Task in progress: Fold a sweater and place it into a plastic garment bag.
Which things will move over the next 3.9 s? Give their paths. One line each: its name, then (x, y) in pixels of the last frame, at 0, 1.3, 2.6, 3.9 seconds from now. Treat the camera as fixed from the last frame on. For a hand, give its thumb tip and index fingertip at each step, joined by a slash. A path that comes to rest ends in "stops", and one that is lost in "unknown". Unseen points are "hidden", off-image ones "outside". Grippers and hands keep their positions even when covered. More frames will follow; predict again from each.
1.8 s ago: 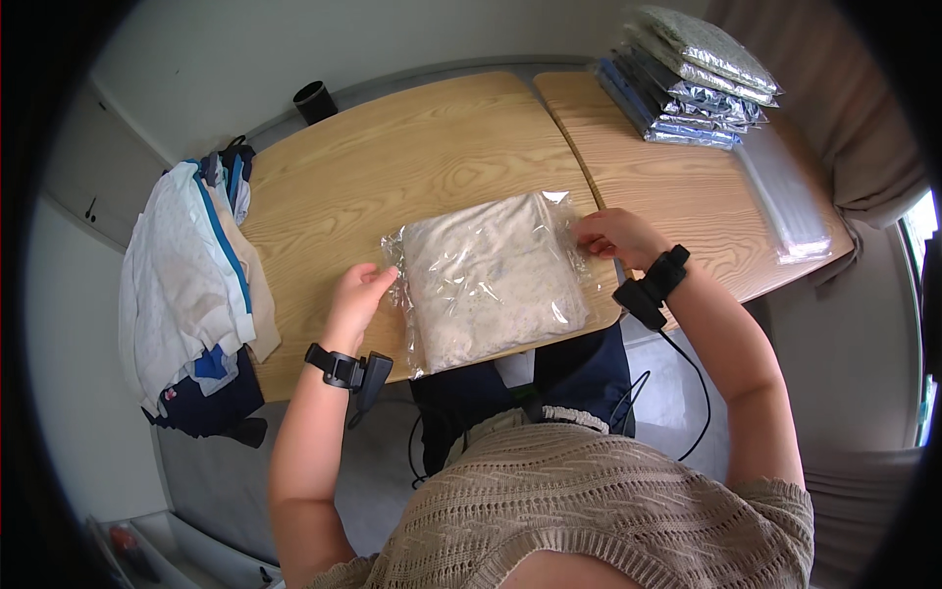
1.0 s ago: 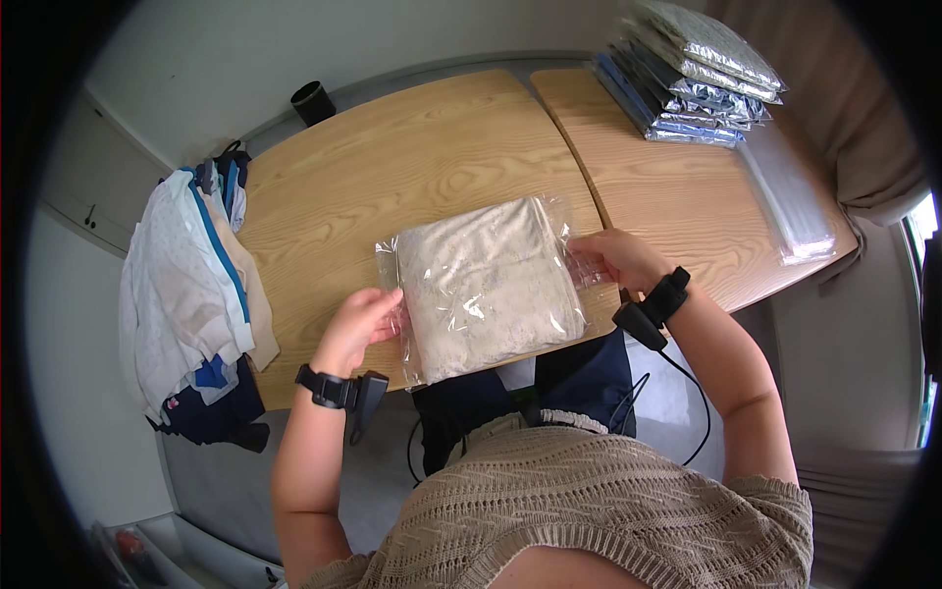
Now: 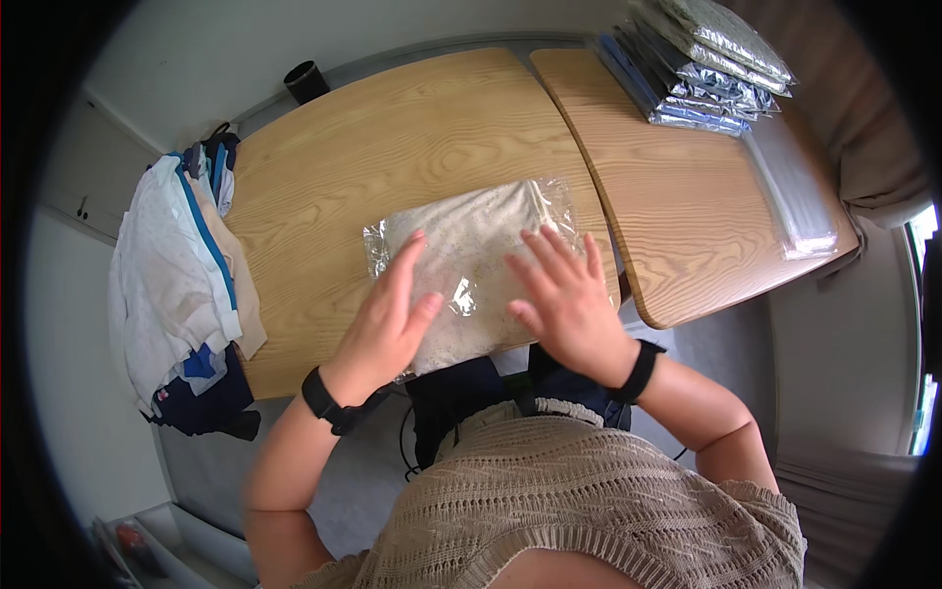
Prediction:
beige sweater in clear plastic bag: (471, 272) (472, 273) (472, 234) (722, 71)
left hand: (435, 296)/(419, 242) (478, 320)/(476, 241) (425, 287)/(418, 256) (392, 335)/(385, 322)
right hand: (513, 300)/(519, 252) (482, 308)/(485, 256) (544, 279)/(569, 231) (810, 109)/(764, 81)

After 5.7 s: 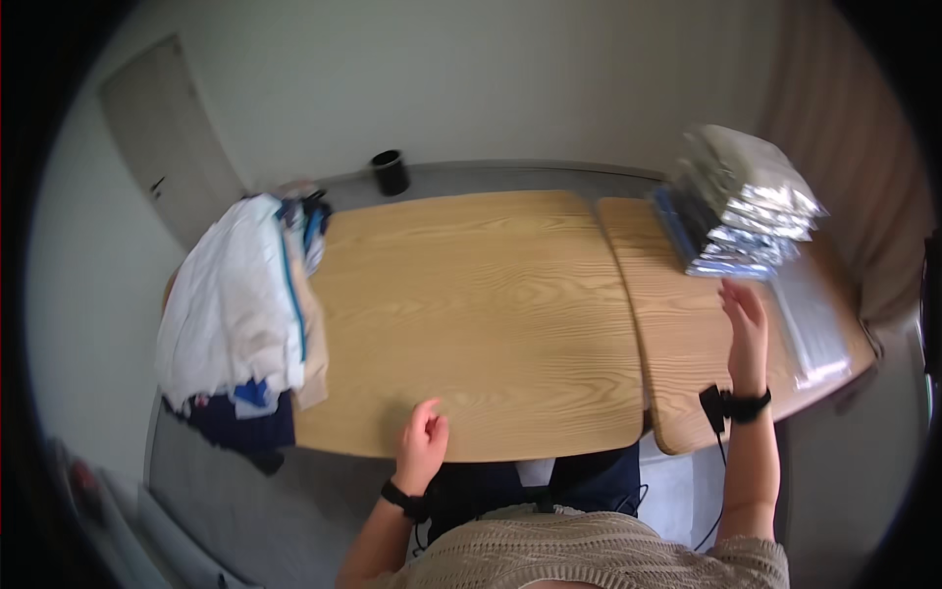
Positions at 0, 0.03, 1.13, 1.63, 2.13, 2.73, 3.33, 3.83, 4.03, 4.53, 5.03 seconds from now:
white patterned sweatshirt: (233, 302) (233, 302) (279, 289) (507, 372) (489, 374) (539, 345) (565, 367) (564, 367) (514, 363) (521, 336) (529, 337)
left hand: (444, 421)/(438, 404) (431, 417)/(422, 397) (394, 222)/(394, 204) (535, 482)/(586, 453) (414, 422)/(404, 401) (458, 361)/(455, 353) (479, 344)/(484, 337) (478, 335)/(476, 334) (416, 286)/(414, 282) (412, 410)/(418, 384) (411, 432)/(413, 418)
right hand: (727, 299)/(723, 282) (720, 315)/(715, 298) (694, 393)/(689, 389) (665, 392)/(659, 386) (520, 312)/(526, 301) (593, 262)/(601, 259) (559, 252)/(562, 251) (546, 261)/(559, 258) (557, 236)/(569, 238) (629, 381)/(627, 374) (568, 461)/(589, 446)

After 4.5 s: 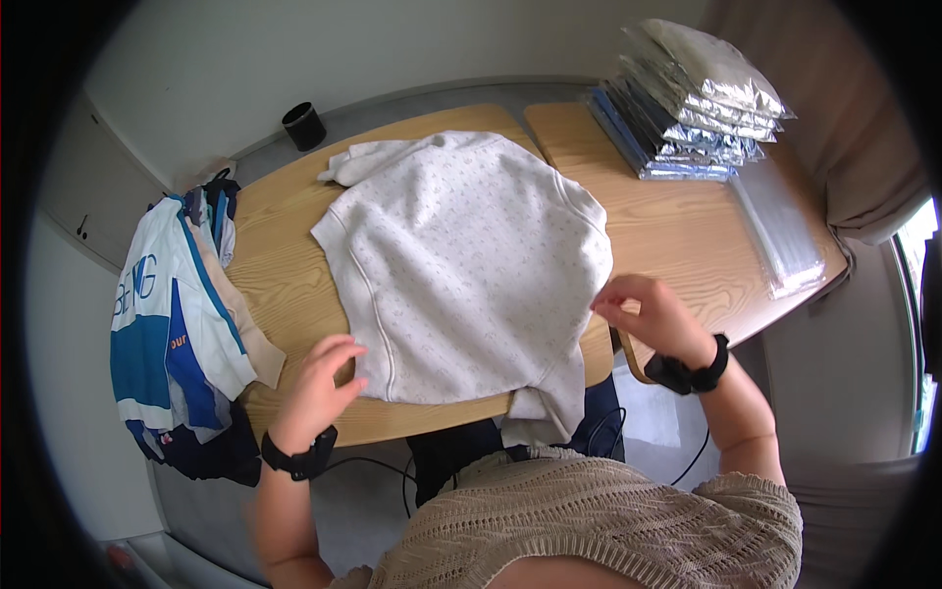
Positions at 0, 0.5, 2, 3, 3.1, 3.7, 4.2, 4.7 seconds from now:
white patterned sweatshirt: (464, 272) (474, 272) (446, 291) (447, 286) (446, 289) (452, 319) (446, 314) (454, 311)
left hand: (361, 380)/(360, 350) (368, 402)/(366, 387) (354, 398)/(344, 385) (320, 407)/(317, 391) (310, 402)/(313, 388) (328, 414)/(327, 406) (322, 402)/(326, 395) (323, 400)/(324, 395)
right hand: (599, 309)/(595, 301) (542, 407)/(563, 388) (722, 416)/(698, 349) (583, 330)/(583, 305) (590, 317)/(592, 304) (547, 327)/(566, 328) (574, 297)/(570, 295) (578, 345)/(591, 330)

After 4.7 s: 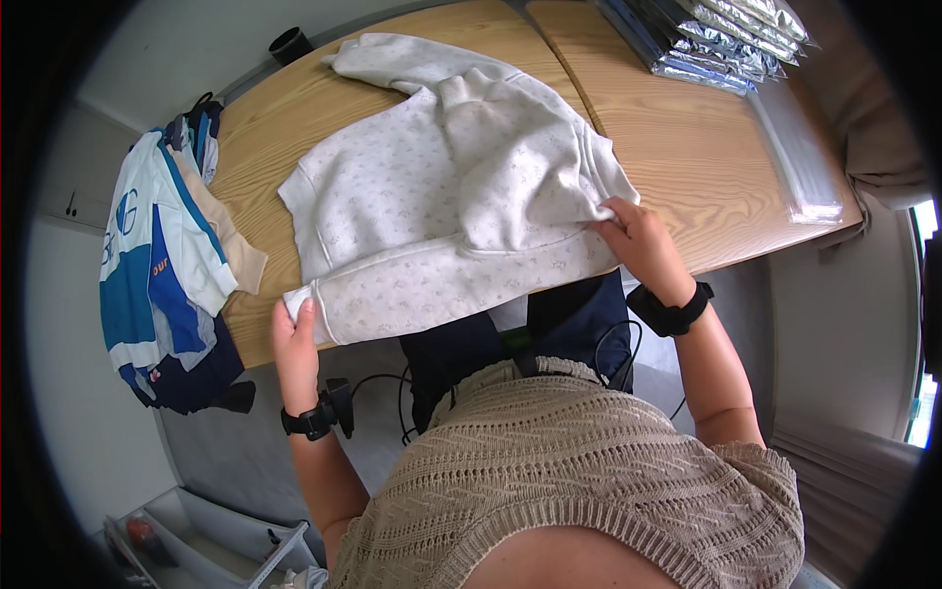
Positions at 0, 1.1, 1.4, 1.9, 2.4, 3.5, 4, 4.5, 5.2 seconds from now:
white patterned sweatshirt: (449, 191) (479, 188) (481, 174) (452, 198) (439, 191) (460, 198) (473, 188) (450, 198) (450, 202)
left hand: (307, 299)/(309, 296) (465, 122)/(478, 94) (425, 58)/(408, 47) (275, 193)/(280, 168) (308, 307)/(305, 300) (286, 145)/(281, 137) (376, 104)/(388, 91) (320, 336)/(324, 332) (348, 352)/(359, 316)
right hand: (587, 231)/(602, 218) (625, 242)/(622, 237) (610, 253)/(625, 247) (617, 248)/(635, 246) (618, 249)/(636, 246) (628, 248)/(635, 236) (611, 258)/(622, 239) (627, 258)/(632, 246) (629, 254)/(632, 242)

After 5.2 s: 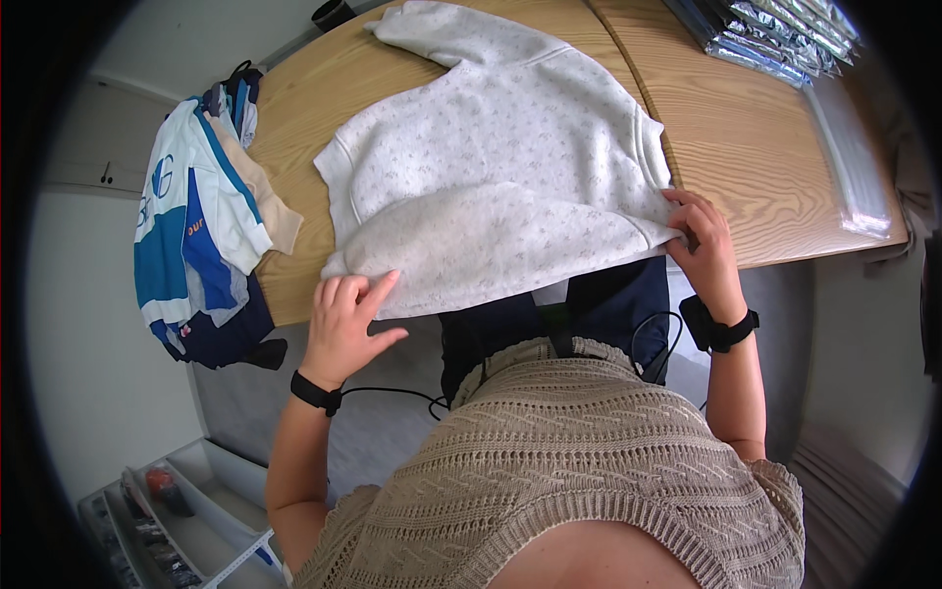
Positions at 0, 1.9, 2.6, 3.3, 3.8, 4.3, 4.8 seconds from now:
white patterned sweatshirt: (493, 169) (496, 150) (465, 149) (456, 157) (494, 157) (476, 180) (490, 190)
left hand: (379, 315)/(393, 279) (355, 133)/(357, 129) (384, 195)/(387, 176) (331, 120)/(326, 108) (362, 133)/(362, 117) (337, 196)/(356, 176) (350, 207)/(361, 189)
right hand: (675, 241)/(679, 228) (513, 30)/(524, 20) (478, 43)/(481, 40) (419, 143)/(398, 131) (529, 37)/(554, 38) (597, 91)/(604, 96) (556, 81)/(567, 74)

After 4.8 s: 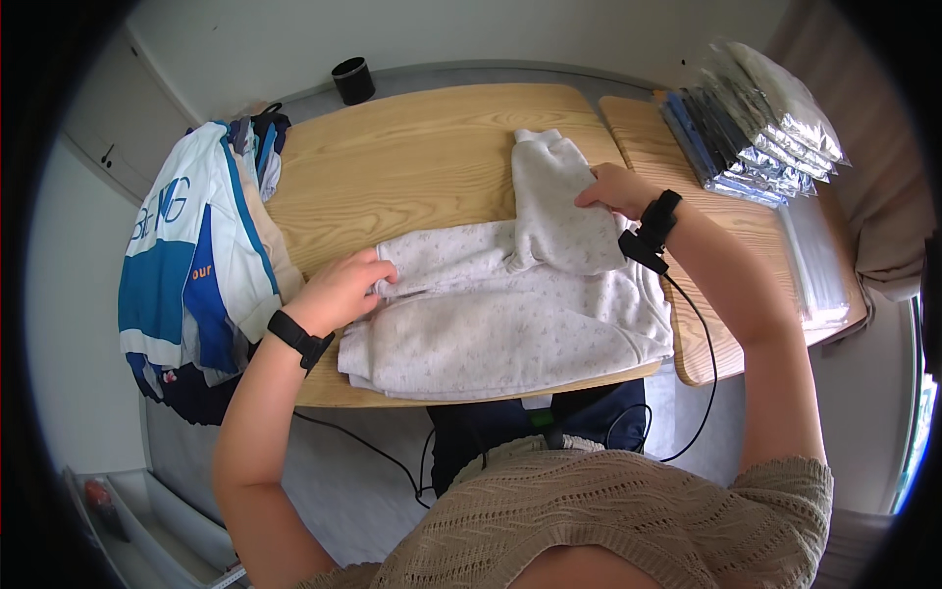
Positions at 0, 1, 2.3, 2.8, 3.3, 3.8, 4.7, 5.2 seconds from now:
white patterned sweatshirt: (508, 302) (531, 298) (501, 304) (497, 305) (501, 301) (490, 326) (539, 307) (558, 300)
left hand: (375, 298)/(389, 282) (463, 283)/(528, 235) (364, 285)/(361, 265) (333, 268)/(331, 261) (365, 288)/(368, 293) (330, 366)/(354, 354) (457, 268)/(465, 262) (491, 335)/(509, 290)
right hand: (579, 207)/(585, 199) (573, 352)/(549, 333) (613, 231)/(606, 214) (608, 214)/(613, 222) (614, 207)/(624, 187) (477, 344)/(483, 298) (468, 374)/(458, 332) (498, 391)/(487, 363)

